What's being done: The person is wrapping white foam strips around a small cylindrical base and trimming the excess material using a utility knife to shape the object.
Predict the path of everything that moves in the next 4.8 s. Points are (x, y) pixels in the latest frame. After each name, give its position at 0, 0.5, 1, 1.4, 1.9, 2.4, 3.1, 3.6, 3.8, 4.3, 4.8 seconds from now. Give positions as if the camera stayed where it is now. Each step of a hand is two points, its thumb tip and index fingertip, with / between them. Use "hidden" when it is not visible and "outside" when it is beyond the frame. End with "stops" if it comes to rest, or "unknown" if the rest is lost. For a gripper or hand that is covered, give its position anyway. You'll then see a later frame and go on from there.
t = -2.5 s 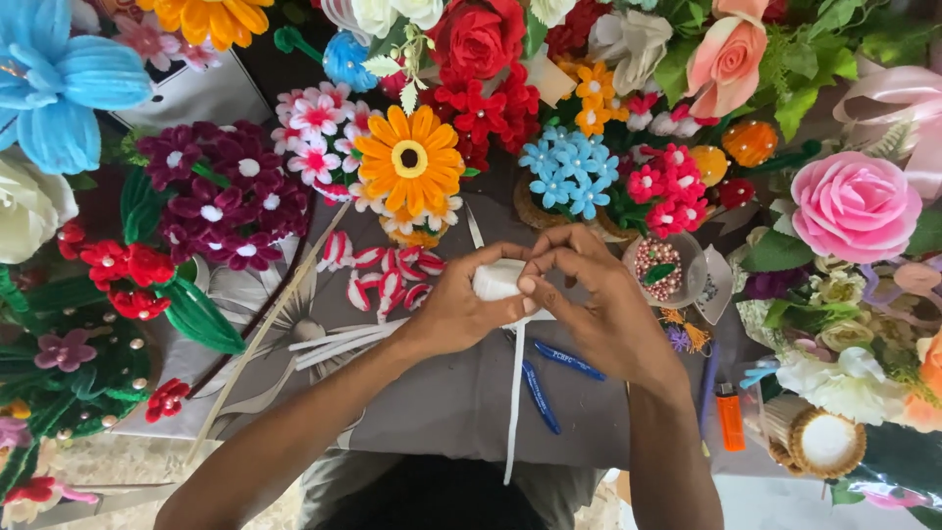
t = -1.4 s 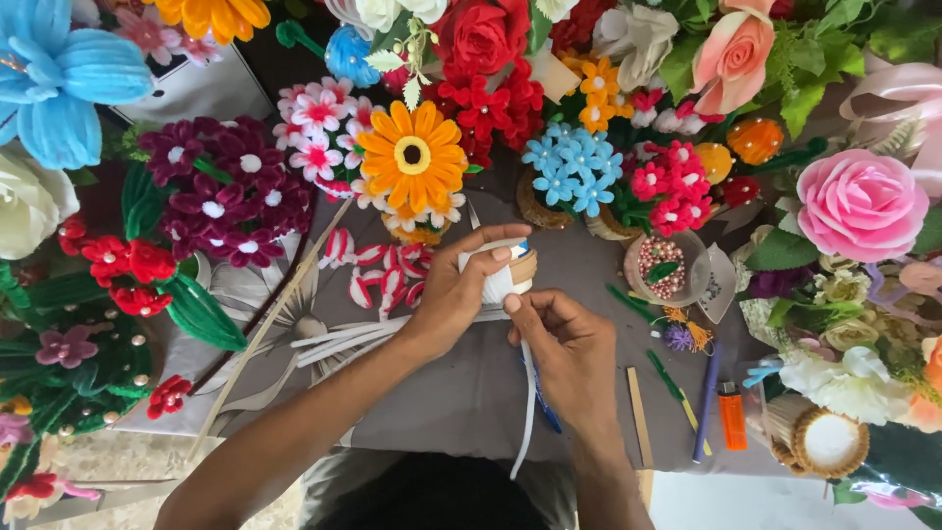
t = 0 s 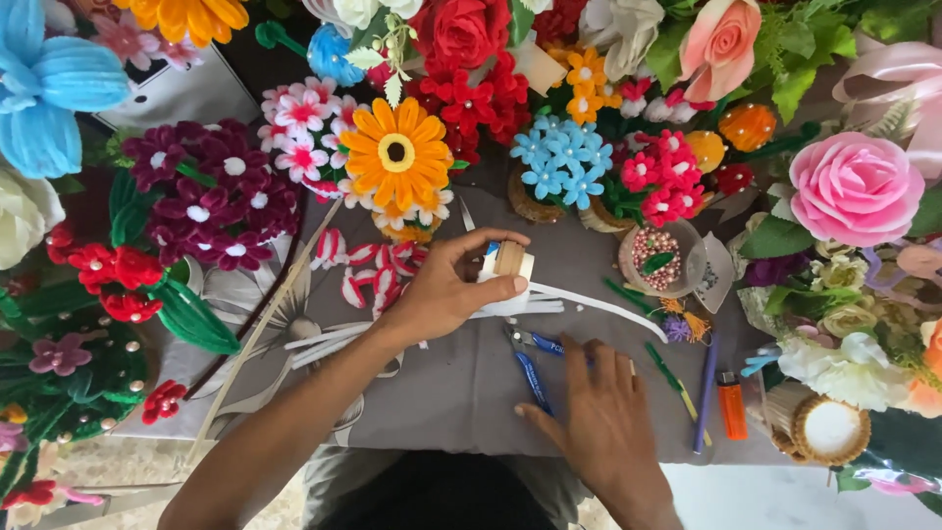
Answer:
blue-handled cutters: (531, 358) (568, 363) (548, 343) (551, 342) (548, 367) (516, 354) (519, 362) stops
long white strip: (601, 305) (601, 300) (605, 300) (610, 299) (621, 349) (621, 349) (621, 349) (621, 349) (621, 349) (600, 340) (616, 280)
right hand: (521, 407)/(565, 339) (566, 391)/(562, 349) (553, 356)/(531, 345) (556, 349)/(535, 363) (535, 385)/(553, 354) (517, 363)/(537, 329) (535, 296)/(542, 283) (539, 288)/(533, 285) (543, 291)/(538, 292) (537, 332)/(546, 321) (609, 292)/(614, 285)

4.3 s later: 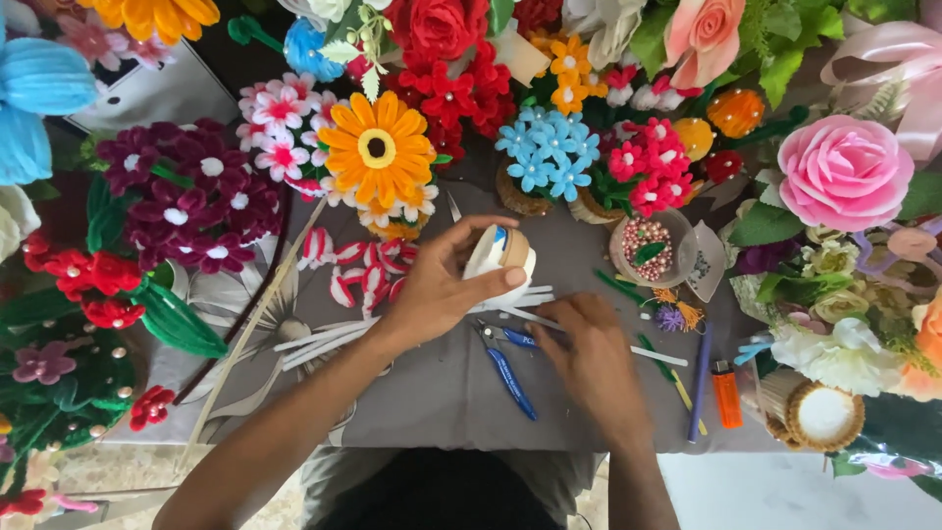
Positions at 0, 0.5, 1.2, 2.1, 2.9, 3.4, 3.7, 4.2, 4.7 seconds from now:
small cylindrical base wrapped in white: (500, 262) (496, 266) (492, 266) (486, 270) (486, 274) (482, 254) (482, 255) (491, 258) (509, 284)
long white strip: (589, 333) (598, 272) (522, 378) (490, 370) (498, 375) (502, 365) (504, 360) (513, 358) (581, 356)
left hand: (523, 284)/(514, 226) (510, 282)/(515, 236) (512, 278)/(524, 245) (518, 293)/(522, 247) (518, 301)/(519, 259) (496, 259)/(506, 230) (488, 244)/(505, 229) (481, 235)/(511, 220) (515, 291)/(527, 242)
right hand: (529, 326)/(538, 314) (598, 284)/(603, 276) (509, 303)/(497, 323) (514, 276)/(506, 267) (508, 278)/(509, 279) (497, 295)/(500, 292) (494, 293)/(496, 299) (490, 292)/(490, 299) (530, 313)/(529, 320)

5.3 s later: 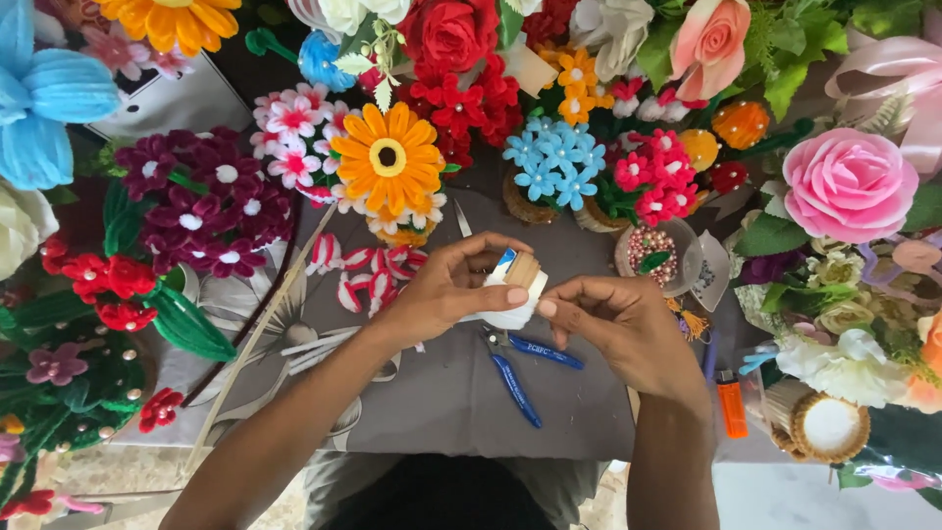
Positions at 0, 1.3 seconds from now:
long white strip: (552, 315) (581, 296)
left hand: (524, 299)/(531, 247) (516, 285)/(510, 249)
right hand: (546, 310)/(537, 318) (512, 404)/(549, 344)

